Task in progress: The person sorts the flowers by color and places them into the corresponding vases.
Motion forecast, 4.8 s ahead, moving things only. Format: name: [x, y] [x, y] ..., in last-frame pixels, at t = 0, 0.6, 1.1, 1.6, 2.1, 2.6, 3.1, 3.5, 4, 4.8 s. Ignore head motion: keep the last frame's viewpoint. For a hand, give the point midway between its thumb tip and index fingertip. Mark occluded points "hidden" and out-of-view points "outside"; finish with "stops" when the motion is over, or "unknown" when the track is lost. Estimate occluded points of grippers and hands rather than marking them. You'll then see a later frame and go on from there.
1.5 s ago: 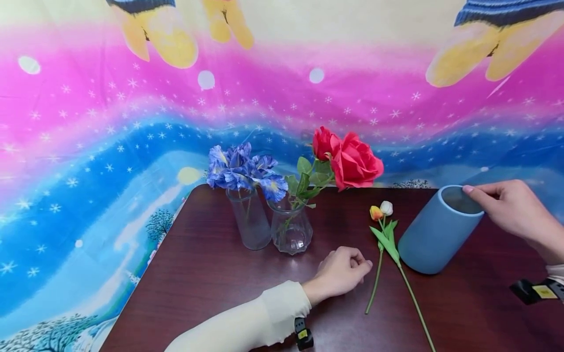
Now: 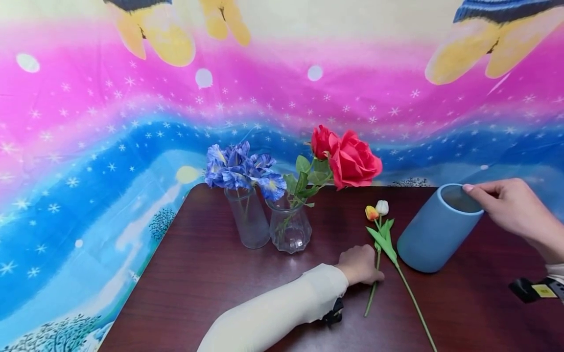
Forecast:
white tulip: [379, 254] [368, 238] [361, 226] [364, 224] [358, 227] [350, 224] [349, 218] [348, 216] [337, 204] [354, 196]
yellow-orange tulip: [397, 266] [388, 254] [388, 243] [397, 244] [400, 262] [406, 267] [386, 245] [381, 221] [371, 214] [374, 227]
left hand: [380, 275] [369, 254] [360, 241] [366, 239] [360, 238] [358, 227] [355, 226] [347, 238] [338, 226] [358, 221]

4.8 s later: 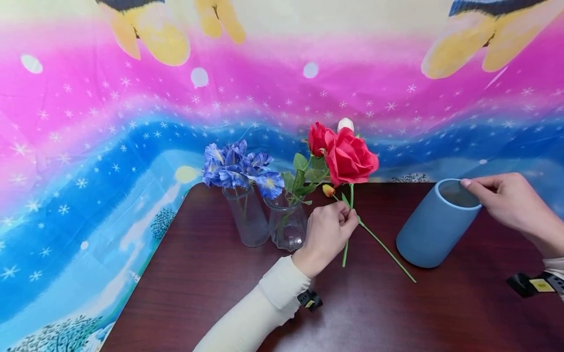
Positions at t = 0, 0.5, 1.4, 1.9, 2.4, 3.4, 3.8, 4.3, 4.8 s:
white tulip: [352, 194] [362, 192] [375, 170] [369, 146] [374, 129] [419, 120] [429, 128] [442, 132] [455, 135]
left hand: [356, 218] [369, 215] [398, 200] [405, 177] [417, 161] [449, 162] [454, 171] [456, 182] [461, 190]

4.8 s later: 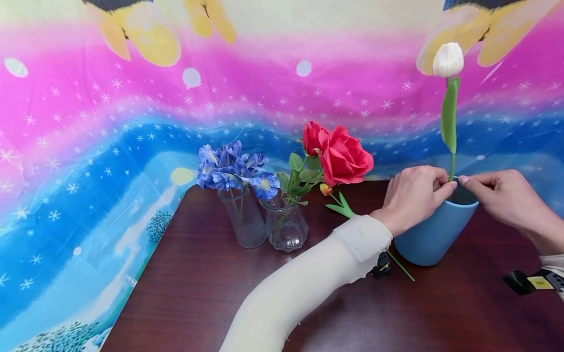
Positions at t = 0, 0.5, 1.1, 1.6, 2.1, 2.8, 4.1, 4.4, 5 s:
white tulip: [451, 132] [447, 136] [437, 144] [437, 150] [441, 158] stops
yellow-orange tulip: [352, 215] [352, 215] [352, 215] [352, 215] [352, 215] [352, 215] [352, 215] [356, 227] [354, 228]
left hand: [458, 188] [461, 188] [460, 189] [464, 189] [435, 183] [382, 194] [367, 222] [369, 225] [363, 229]
right hand: [479, 189] [473, 190] [476, 190] [479, 189] [478, 189] [465, 184] [466, 186] stops

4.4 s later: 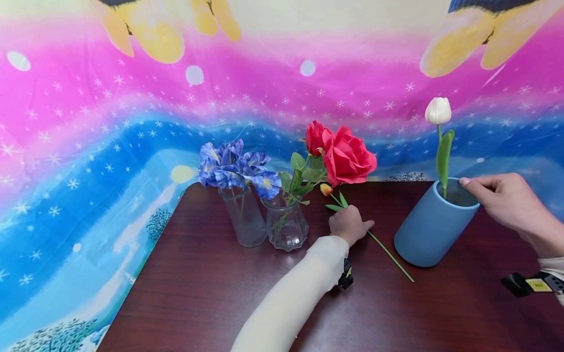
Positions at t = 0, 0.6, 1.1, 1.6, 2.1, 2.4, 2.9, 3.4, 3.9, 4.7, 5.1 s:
yellow-orange tulip: [363, 226] [360, 227] [357, 233] [358, 231] [359, 228] [362, 222] [366, 213] [356, 195] [359, 179] [375, 154] [379, 143]
left hand: [369, 226] [364, 229] [365, 232] [359, 226] [360, 226] [364, 227] [373, 220] [369, 202] [367, 190] [385, 168] [392, 154]
right hand: [467, 187] [468, 190] [469, 190] [467, 188] [466, 187] [465, 186] [465, 182] [468, 189] [466, 183] [470, 192] [479, 191]

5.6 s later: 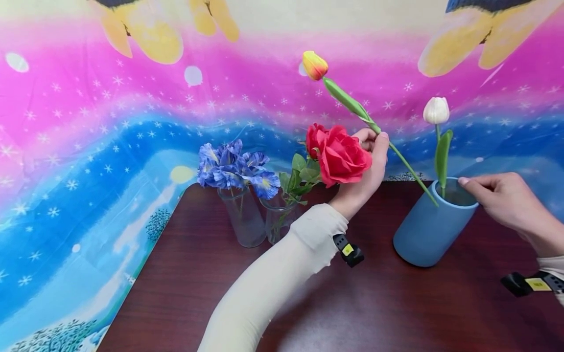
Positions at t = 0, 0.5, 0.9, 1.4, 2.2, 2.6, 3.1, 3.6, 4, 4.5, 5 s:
yellow-orange tulip: [375, 129] [380, 116] [392, 117] [409, 119] [426, 128] [431, 135] [433, 144] [440, 152] [443, 154] [444, 167] [442, 171]
left hand: [392, 139] [399, 126] [407, 128] [422, 133] [442, 149] [449, 157] [451, 169] [456, 184] [454, 188] [453, 191] [456, 194]

